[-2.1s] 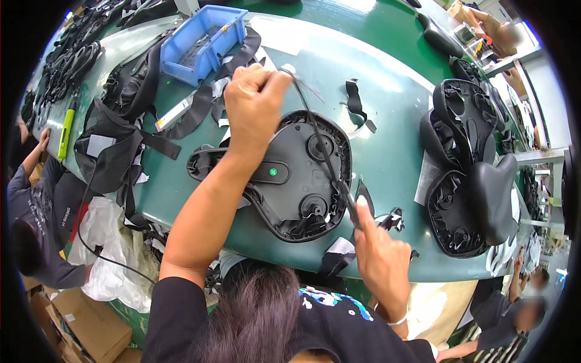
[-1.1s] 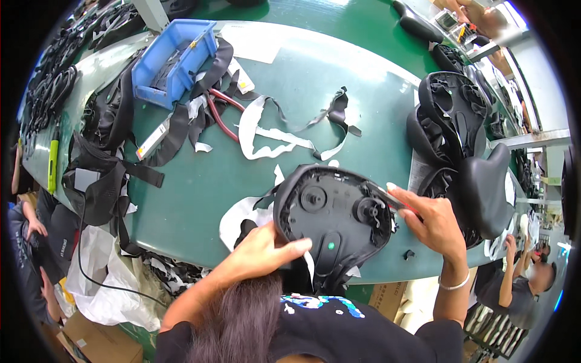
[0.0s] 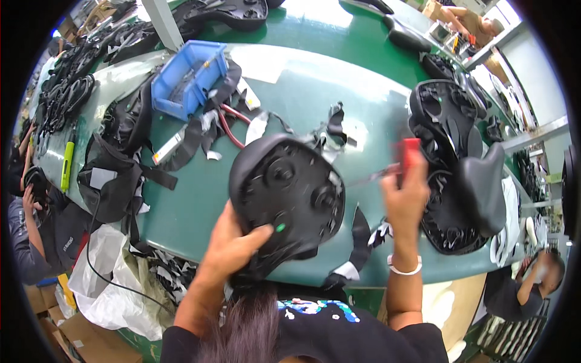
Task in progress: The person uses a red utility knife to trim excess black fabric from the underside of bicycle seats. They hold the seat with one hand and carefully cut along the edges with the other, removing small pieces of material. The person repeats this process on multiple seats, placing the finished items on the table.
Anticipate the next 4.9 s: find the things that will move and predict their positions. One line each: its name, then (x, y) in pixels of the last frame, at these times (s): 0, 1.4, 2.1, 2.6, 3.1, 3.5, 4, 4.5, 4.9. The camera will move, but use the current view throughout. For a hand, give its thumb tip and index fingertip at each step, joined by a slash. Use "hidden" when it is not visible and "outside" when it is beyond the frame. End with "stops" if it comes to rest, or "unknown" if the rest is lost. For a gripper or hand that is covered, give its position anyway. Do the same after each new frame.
red utility knife: (399, 165) (363, 42) (369, 192) (346, 239) (359, 167) (369, 200) (349, 248) (334, 221) (366, 170)
black bicycle seat with green sticker: (286, 201) (285, 29) stops
black bicycle seat: (408, 37) (362, 25) (291, 184) (281, 202) (279, 225) (285, 224) (298, 218) stops
black and white fabric strip: hidden hidden hidden hidden hidden (315, 205) (276, 180) (282, 131) (246, 215)
left hand: (274, 228)/(265, 191) (304, 86)/(318, 92) (293, 138)/(293, 132) (262, 159)/(262, 155) (248, 205)/(220, 183) (318, 210)/(303, 211) (273, 155)/(281, 165) (262, 103)/(270, 121) (174, 209)/(201, 260)
right hand: (390, 172)/(408, 146) (348, 50)/(358, 42) (378, 212)/(375, 182) (349, 260)/(356, 226) (344, 187)/(350, 158) (367, 218)/(365, 182) (357, 269)/(356, 237) (349, 238)/(347, 204) (377, 176)/(352, 168)

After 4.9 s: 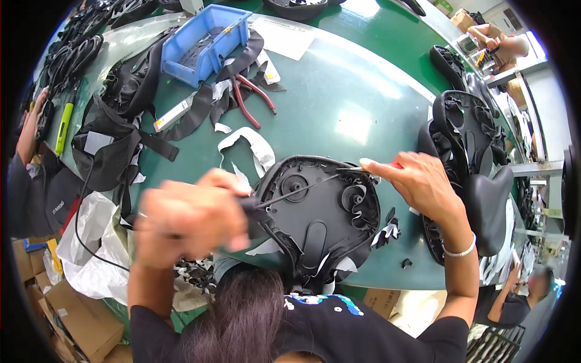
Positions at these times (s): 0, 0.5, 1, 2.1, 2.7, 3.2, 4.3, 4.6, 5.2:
red utility knife: (381, 168) (370, 188) (360, 252) (427, 55) (425, 50) (373, 157) (382, 172) (359, 182) (347, 236)
black bicycle seat with green sticker: (448, 65) (448, 65) (448, 65) (442, 63) (408, 23) (298, 173) (278, 216) (282, 226) (289, 227)
black and white fabric strip: (259, 207) (319, 154) (133, 51) hidden hidden hidden hidden hidden hidden
black and white fabric strip: hidden hidden hidden hidden hidden hidden (347, 195) (331, 180) (281, 171)
left hand: (174, 197)/(199, 253) (320, 166)/(309, 151) (210, 16)/(221, 26) (330, 111)/(321, 124) (330, 105)/(322, 120) (290, 119)/(293, 121) (242, 175)/(225, 152) (327, 193)/(318, 185) (257, 133)/(264, 147)
right hand: (391, 176)/(367, 164) (387, 210)/(375, 179) (355, 269)/(369, 238) (422, 50)/(435, 54) (418, 41)/(421, 41) (357, 174)/(368, 150) (358, 189)/(383, 148) (350, 201)/(366, 158) (351, 260)/(356, 229)

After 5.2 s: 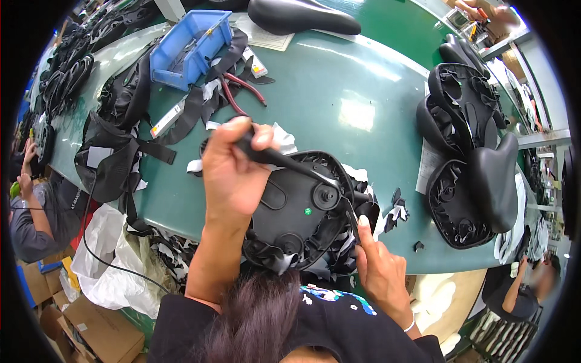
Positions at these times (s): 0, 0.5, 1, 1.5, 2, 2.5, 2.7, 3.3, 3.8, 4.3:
red utility knife: (354, 222) (356, 177) (344, 208) (365, 158) (365, 182) (352, 255) (395, 197) (425, 77) (246, 206) (393, 309)
black bicycle seat with green sticker: (295, 211) (295, 211) (295, 211) (295, 211) (295, 211) (295, 211) (308, 219) (401, 50) stops
black bicycle seat with green sticker: (125, 93) (125, 93) (125, 93) (125, 93) (125, 93) (125, 93) (125, 93) (148, 88) (115, 60) (234, 97)
black and white fabric strip: (277, 159) (319, 157) (302, 115) (239, 182) (336, 147) (160, 122) (266, 204) (288, 87) stops
left hand: (247, 122)/(255, 134) (311, 162)/(300, 157) (287, 91)/(294, 101) (131, 162)/(175, 210) (330, 137)/(325, 141) (117, 110)/(133, 118) (233, 209)/(236, 187) (138, 68)/(129, 65) (88, 49)/(88, 53) (164, 81)/(180, 75)
right hand: (360, 247)/(362, 214) (369, 203)/(363, 175) (355, 235)/(357, 202) (387, 173)/(363, 154) (381, 199)/(363, 167) (355, 271)/(364, 237) (372, 214)/(399, 176) (416, 65)/(422, 60) (264, 218)/(248, 200) (386, 320)/(385, 305)

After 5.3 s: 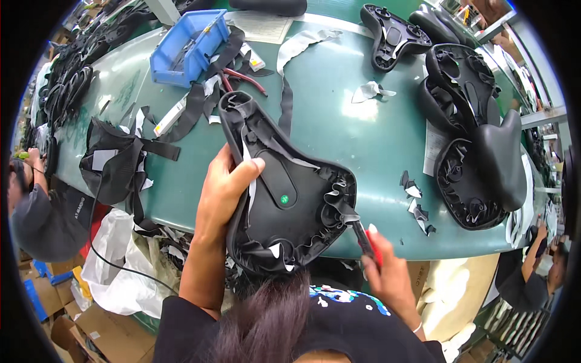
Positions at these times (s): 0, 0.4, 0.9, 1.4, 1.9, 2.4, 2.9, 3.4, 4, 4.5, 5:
red utility knife: (368, 243) (412, 139) (348, 174) (349, 154) (357, 140) (373, 172) (380, 241) (388, 144) (370, 238) (437, 37) (409, 11)
black bicycle seat with green sticker: (283, 195) (272, 196) (308, 204) (308, 204) (308, 204) (308, 204) (308, 204) (308, 204) (308, 204) (285, 71) outside
black bicycle seat with green sticker: (431, 24) (431, 24) (431, 24) (431, 24) (431, 24) (431, 24) (431, 24) (431, 24) (431, 24) (431, 24) (396, 6)
black and white fabric strip: hidden (361, 171) (314, 158) (315, 121) (258, 176) (304, 164) (252, 139) (220, 142) stops
left hand: (260, 157)/(261, 148) (235, 175)/(205, 152) (318, 160)/(305, 161) (301, 117)/(296, 105) (227, 143)/(275, 168) (308, 174)/(294, 151) (98, 91)/(115, 93) (354, 192)/(325, 192) (324, 187)/(315, 197) (236, 48)/(236, 71) (323, 79)/(316, 84)
right hand: (368, 254)/(377, 223) (384, 155)/(400, 121) (369, 195)/(355, 163) (366, 183)/(361, 145) (370, 150)/(339, 138) (393, 191)/(373, 159) (371, 259)/(380, 223) (377, 155)/(396, 119) (381, 256)/(377, 224) (415, 35)/(420, 25) (401, 2)/(408, 6)

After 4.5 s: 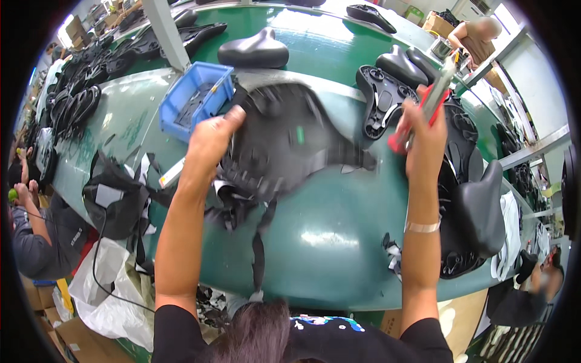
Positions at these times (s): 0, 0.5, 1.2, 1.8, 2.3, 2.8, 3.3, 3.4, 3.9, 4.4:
red utility knife: (427, 107) (404, 67) (363, 192) (408, 63) (371, 71) (392, 100) (406, 67) (397, 62) (392, 56) (486, 158)
black bicycle seat with green sticker: (381, 98) (381, 98) (381, 98) (381, 98) (368, 101) (383, 133) (376, 120) stops
black bicycle seat with green sticker: (286, 138) (270, 24) stops
black bicycle seat with green sticker: (401, 67) (391, 59) (308, 174) (313, 176) (313, 181) (318, 189) (370, 195) (354, 178) (353, 170) (355, 179)
black bicycle seat: (425, 64) (425, 64) (425, 64) (400, 50) (391, 40) (391, 40) (391, 40) (391, 40) (368, 36) (436, 129)
left hand: (244, 117)/(243, 137) (320, 148)/(314, 152) (298, 133)/(308, 135) (299, 164)/(297, 146) (298, 153)/(298, 142) (298, 147)/(305, 141) (359, 168)/(351, 157) (332, 152)/(330, 147) (340, 161)/(329, 155) (337, 145)/(332, 141)
right hand: (407, 108)/(412, 95) (397, 57)/(404, 62) (359, 194)/(354, 180) (404, 53)/(406, 56) (377, 86)/(376, 79) (403, 121)/(399, 113) (392, 58)/(396, 57) (385, 52)/(391, 53) (393, 43)/(397, 46) (482, 144)/(478, 130)

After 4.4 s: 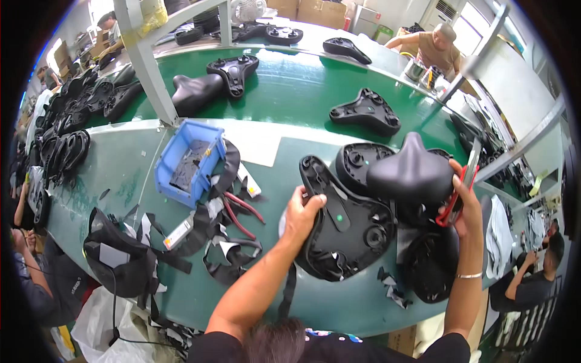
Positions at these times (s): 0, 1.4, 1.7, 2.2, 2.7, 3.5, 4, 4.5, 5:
red utility knife: (461, 186) (382, 122) (471, 352) (437, 362) (476, 246) outside (447, 354) (458, 343) (471, 329)
black bicycle seat with green sticker: (359, 165) (359, 165) (359, 165) (359, 165) (317, 153) (408, 299) hidden hidden hidden
black bicycle seat with green sticker: (343, 227) (304, 244) (353, 300) hidden hidden hidden hidden hidden hidden
black bicycle seat: (413, 174) (419, 199) (419, 199) (419, 199) (419, 199) (392, 362) hidden hidden hidden
black bicycle seat: (366, 112) (340, 93) (454, 301) (414, 359) hidden hidden hidden hidden hidden
black bicycle seat with ruffled fabric: (438, 178) (438, 178) (438, 178) (438, 178) (438, 178) (438, 178) (438, 178) (430, 230) hidden
black bicycle seat with ruffled fabric: (404, 207) (404, 207) (404, 207) (404, 207) (404, 207) (404, 207) (404, 207) (398, 219) hidden
left hand: (325, 198)/(319, 192) (271, 207)/(273, 209) (344, 278)/(346, 250) (406, 308)/(412, 295) (343, 140)/(324, 131) (409, 309)/(418, 296) (415, 251)/(412, 242) (402, 210)/(396, 198) (401, 319)/(401, 314)
right hand: (456, 176)/(452, 161) (365, 116)/(368, 112) (449, 353)/(456, 347) (430, 361)/(431, 360) (475, 243)/(475, 243) outside/(436, 360) (441, 348)/(442, 349) (449, 217)/(444, 212) (461, 334)/(463, 328)

